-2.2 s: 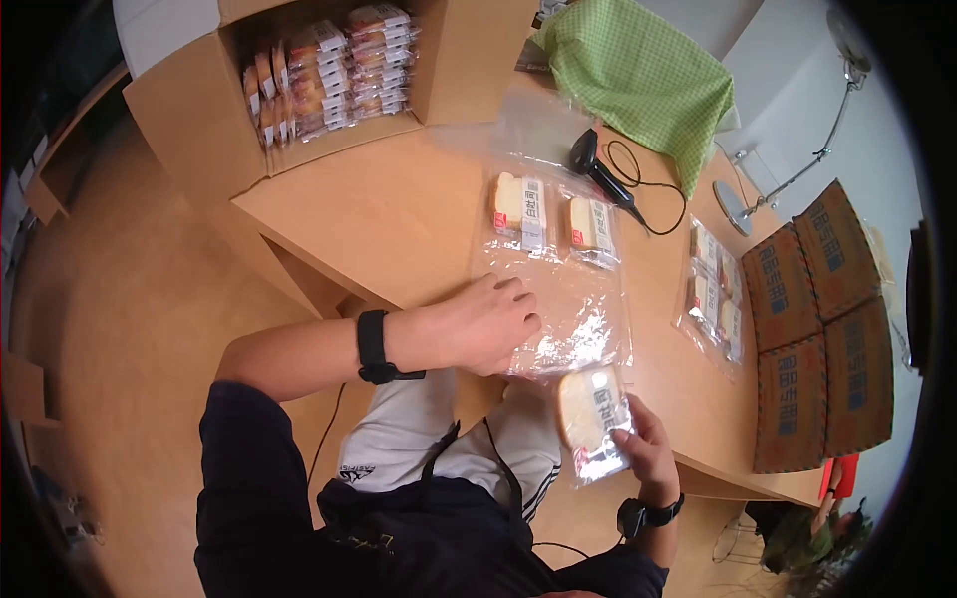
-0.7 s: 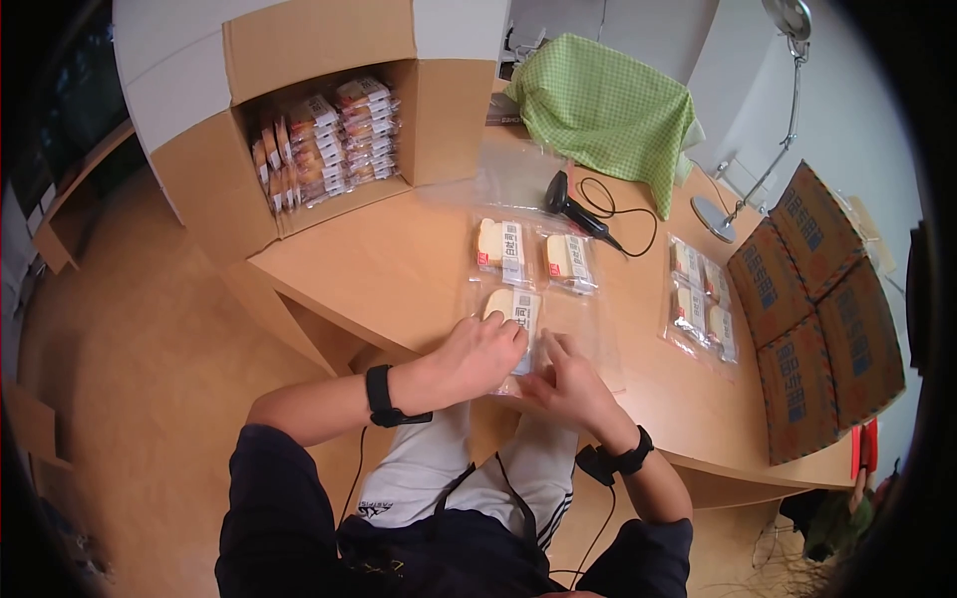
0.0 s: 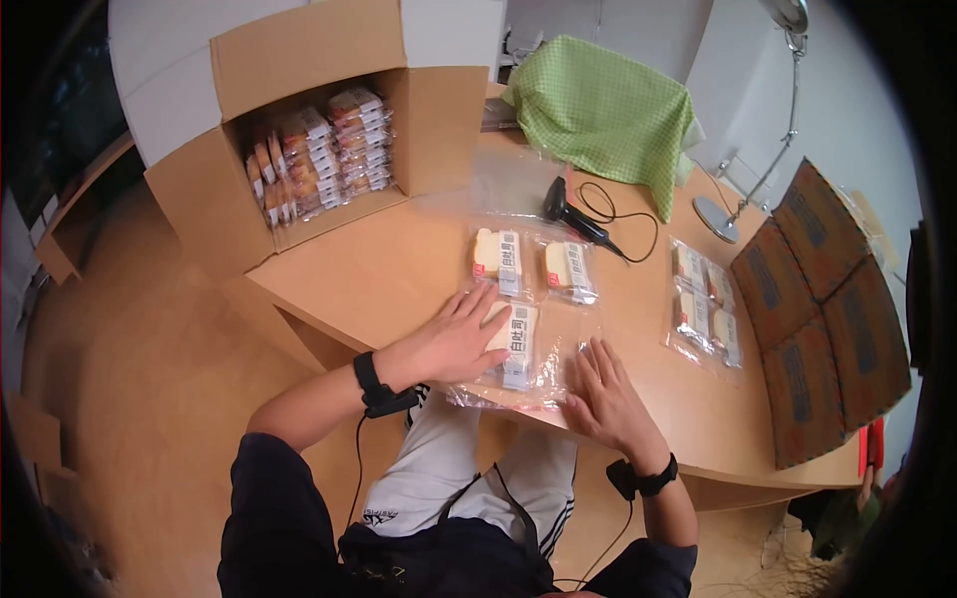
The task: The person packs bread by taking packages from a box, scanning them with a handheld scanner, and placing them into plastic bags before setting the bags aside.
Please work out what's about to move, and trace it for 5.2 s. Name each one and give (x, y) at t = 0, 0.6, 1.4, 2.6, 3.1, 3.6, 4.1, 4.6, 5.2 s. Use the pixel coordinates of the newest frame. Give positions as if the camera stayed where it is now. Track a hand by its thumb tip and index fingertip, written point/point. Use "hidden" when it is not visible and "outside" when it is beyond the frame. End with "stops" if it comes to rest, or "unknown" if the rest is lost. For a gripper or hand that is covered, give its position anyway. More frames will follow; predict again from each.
wrapped bread slice: hidden hidden (367, 94) (526, 195) (524, 198) (521, 200) (521, 199) (510, 190) (504, 189)
black handheld barcode scanner: (573, 215) (573, 215) (573, 215) (573, 215) (573, 215) (573, 215) (574, 217) (572, 216) (616, 160)
left hand: (504, 352)/(504, 304) (409, 226)/(409, 191) (362, 129)/(356, 110) (490, 194)/(493, 191) unknown
right hand: (576, 399)/(587, 355) (577, 418)/(592, 377) (601, 418)/(609, 393) (807, 392)/(865, 362) (751, 327)/(799, 307) (716, 266)/(746, 248) (597, 222)/(606, 199) (592, 238)/(596, 224) (614, 211)/(621, 184)

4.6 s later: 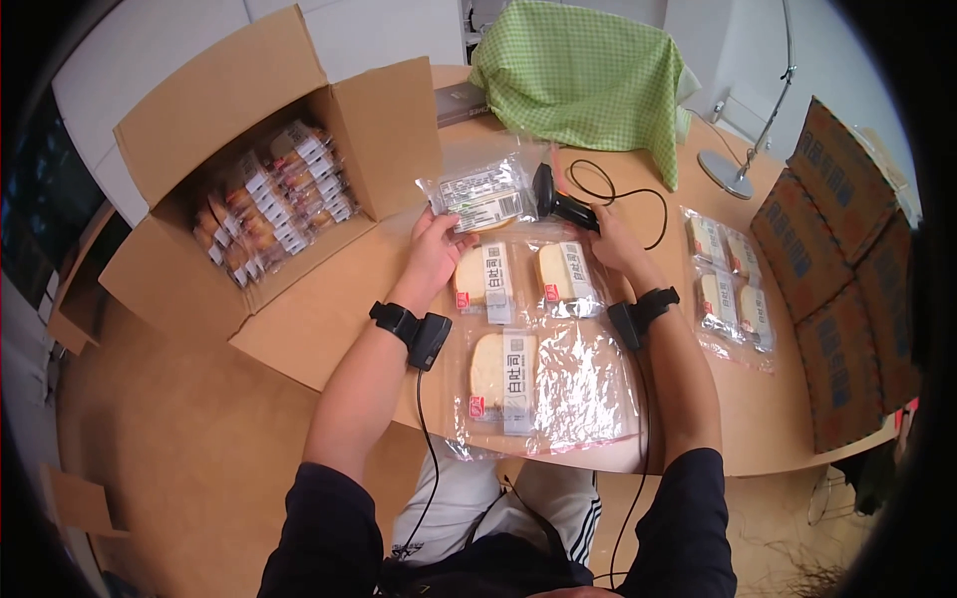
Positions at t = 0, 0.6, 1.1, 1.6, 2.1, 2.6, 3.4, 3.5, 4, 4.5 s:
wrapped bread slice: (481, 197) (474, 197) (462, 189) (460, 188) (463, 187) (460, 191) (467, 197) (468, 195) (529, 213) (531, 228)
black handheld barcode scanner: (565, 205) (604, 133) (603, 176) (567, 207) (562, 207) (573, 193) (570, 211) (571, 212) (575, 219) (582, 230)
left hand: (455, 217)/(456, 200) (450, 220)/(447, 198) (446, 216)/(441, 193) (444, 216)/(440, 192) (445, 216)/(441, 193) (436, 214)/(434, 198) (436, 211)/(434, 202) (435, 211)/(434, 200) (491, 248)/(510, 220) (487, 228)/(499, 221)
right hand: (590, 232)/(593, 212) (610, 198)/(614, 163) (596, 205)/(596, 194) (571, 238)/(570, 234) (567, 243)/(566, 234) (582, 215)/(581, 187) (584, 235)/(588, 208) (586, 234)/(590, 208) (567, 192)/(551, 198) (561, 221)/(555, 201)

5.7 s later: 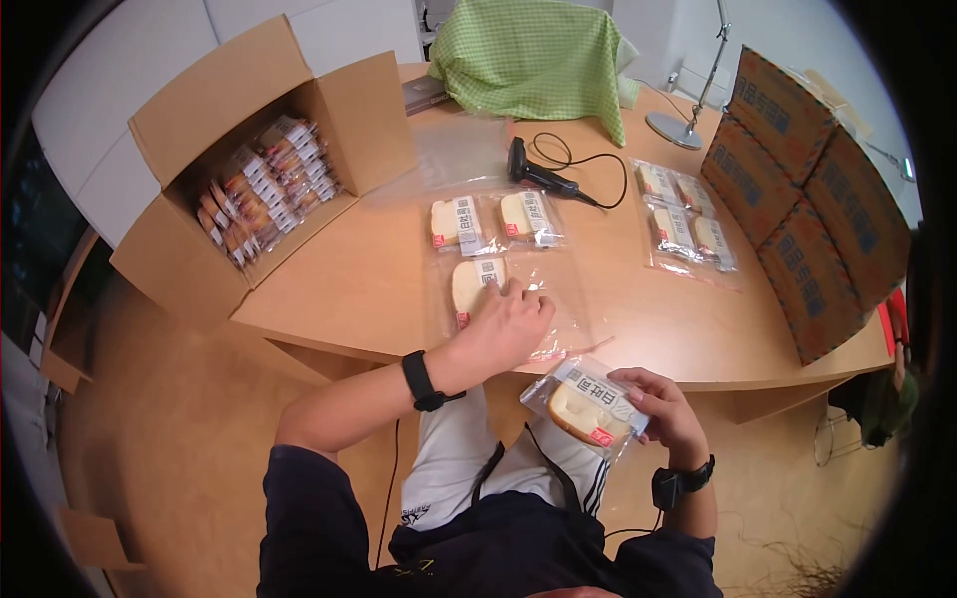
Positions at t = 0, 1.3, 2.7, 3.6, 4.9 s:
wrapped bread slice: (477, 286) (477, 286) (477, 286) (514, 325) (687, 160)
wrapped bread slice: (589, 408) (576, 345) (560, 285) (575, 315) (744, 176)
clear plastic bag with bread packs: (505, 266) (507, 268) (514, 265) (527, 284) (700, 177)
left hand: (531, 331)/(534, 309) (537, 315)/(534, 313) (443, 285)/(432, 245) (481, 366)/(503, 337) (664, 173)/(686, 156)
right hand: (631, 393)/(612, 381) (625, 375)/(624, 350) (619, 302)/(631, 274) (592, 302)/(583, 297) (765, 194)/(749, 174)

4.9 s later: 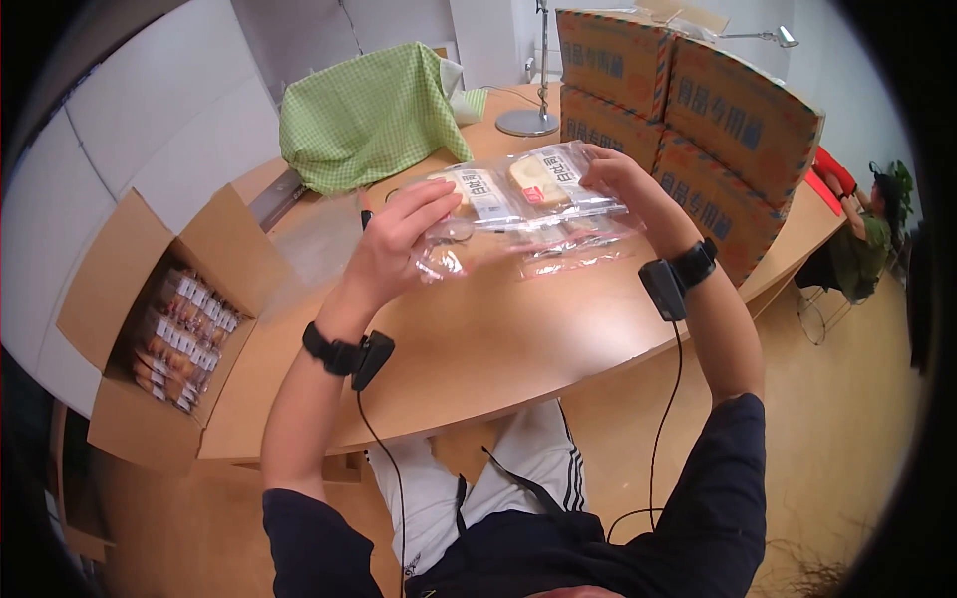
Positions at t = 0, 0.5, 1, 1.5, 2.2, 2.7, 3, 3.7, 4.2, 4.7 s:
wrapped bread slice: (470, 196) (493, 113) (531, 222) (538, 234) stops
wrapped bread slice: (547, 176) (559, 102) (574, 212) (584, 227) stops
clear plastic bag with bread packs: (508, 197) (533, 122) (543, 209) (551, 220) stops
left hand: (444, 225)/(457, 198) (481, 128)/(489, 111) (509, 236)/(524, 220) (458, 429)/(460, 429) (426, 548)/(414, 546) (414, 559)/(407, 558) (417, 558)/(406, 559) (349, 485)/(353, 488) (169, 317)/(162, 311) (177, 323)/(157, 311)
right hand: (589, 178)/(567, 163) (587, 99)/(574, 93) (600, 211)/(593, 190) (612, 242)/(609, 216) (619, 241)/(610, 225) (613, 240)/(607, 224) (611, 242)/(605, 226) (623, 238)/(614, 210) (472, 337)/(462, 327) (474, 333)/(465, 330)

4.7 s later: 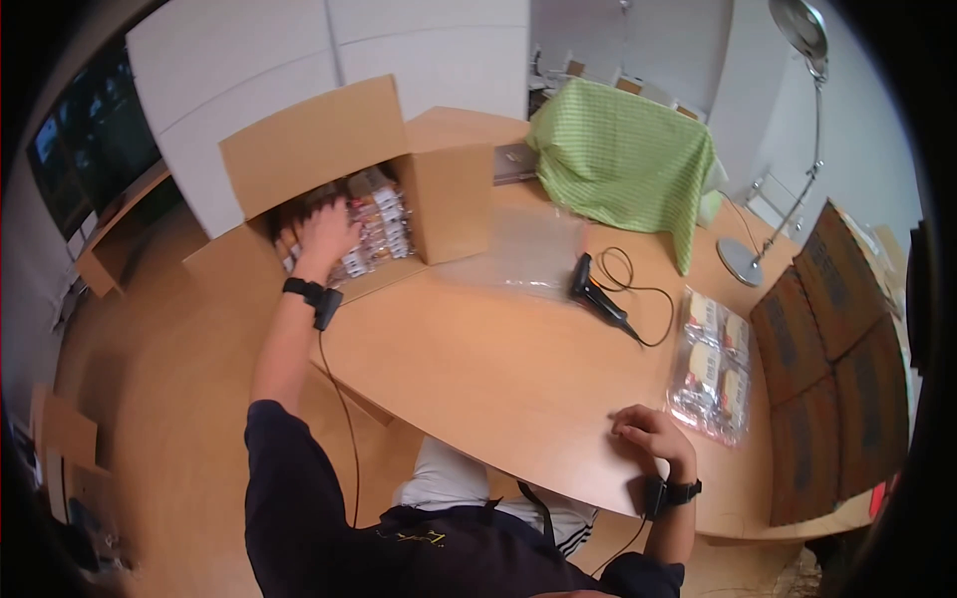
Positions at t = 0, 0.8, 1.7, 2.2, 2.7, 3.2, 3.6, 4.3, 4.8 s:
black handheld barcode scanner: (595, 295) (595, 295) (592, 288) (630, 257) (617, 271) (598, 278) (584, 285) stops
empty clear plastic bag: (520, 251) (529, 255) (529, 254) (530, 330) (532, 397) (526, 396) (521, 405) stops
wrapped bread slice: hidden hidden hidden hidden hidden hidden hidden (325, 210) (492, 264)
left hand: (357, 227)/(340, 201) (520, 288)/(525, 278) (510, 287)/(514, 283) (485, 346)/(485, 347) (461, 374)/(476, 359) (475, 389)/(502, 358) (365, 233)/(367, 207) (330, 227)/(329, 217) (461, 237)/(458, 231)
right hand: (623, 431)/(616, 421) (607, 420)/(605, 403) (598, 308)/(604, 294) (631, 284)/(640, 264) (627, 294)/(631, 275) (605, 298)/(613, 279) (593, 306)/(600, 284) stops

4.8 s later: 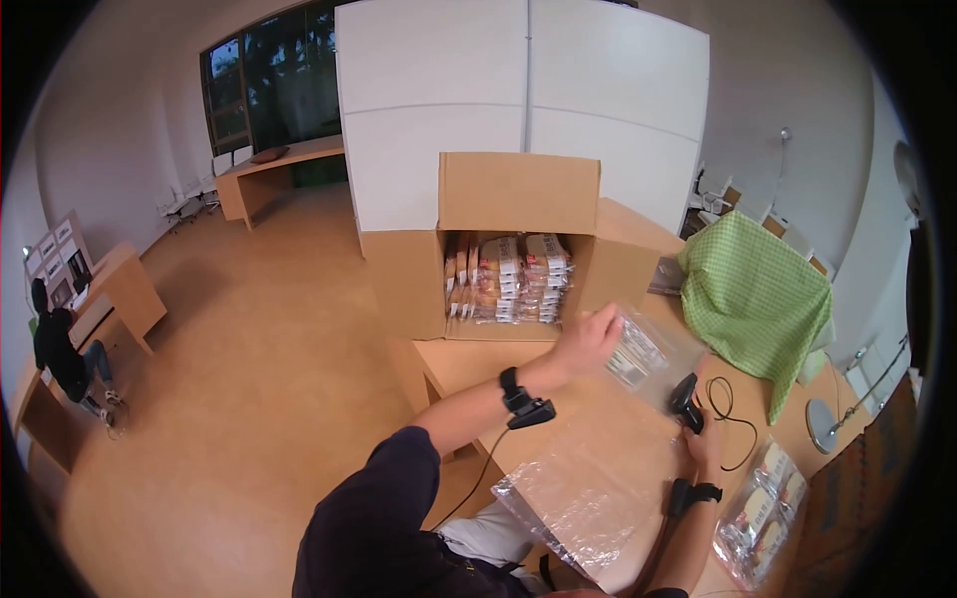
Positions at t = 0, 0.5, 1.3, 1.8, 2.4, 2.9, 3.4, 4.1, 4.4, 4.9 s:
black handheld barcode scanner: (688, 407) (688, 407) (691, 407) (686, 405) (686, 409) (701, 392) (680, 388) (687, 386) stops
wrapped bread slice: (634, 353) (650, 387) (648, 378) (641, 361) (639, 361) (641, 359) (637, 353) (634, 358) (635, 357) (628, 355)
left hand: (619, 321)/(617, 316) (632, 366)/(640, 370) (633, 363)/(640, 363) (625, 351)/(637, 358) (626, 369)/(635, 358) (627, 367)/(638, 359) (627, 365)/(638, 358) (625, 366)/(633, 353) (624, 365)/(632, 352) (617, 357)/(628, 350)
right hand: (688, 430)/(701, 410) (688, 429)/(701, 409) (689, 430)/(700, 409) (685, 429)/(696, 407) (683, 433)/(696, 407) (699, 423)/(706, 404) (675, 421)/(685, 396) (683, 418)/(691, 397) (682, 417)/(691, 399) (695, 398)/(696, 404)

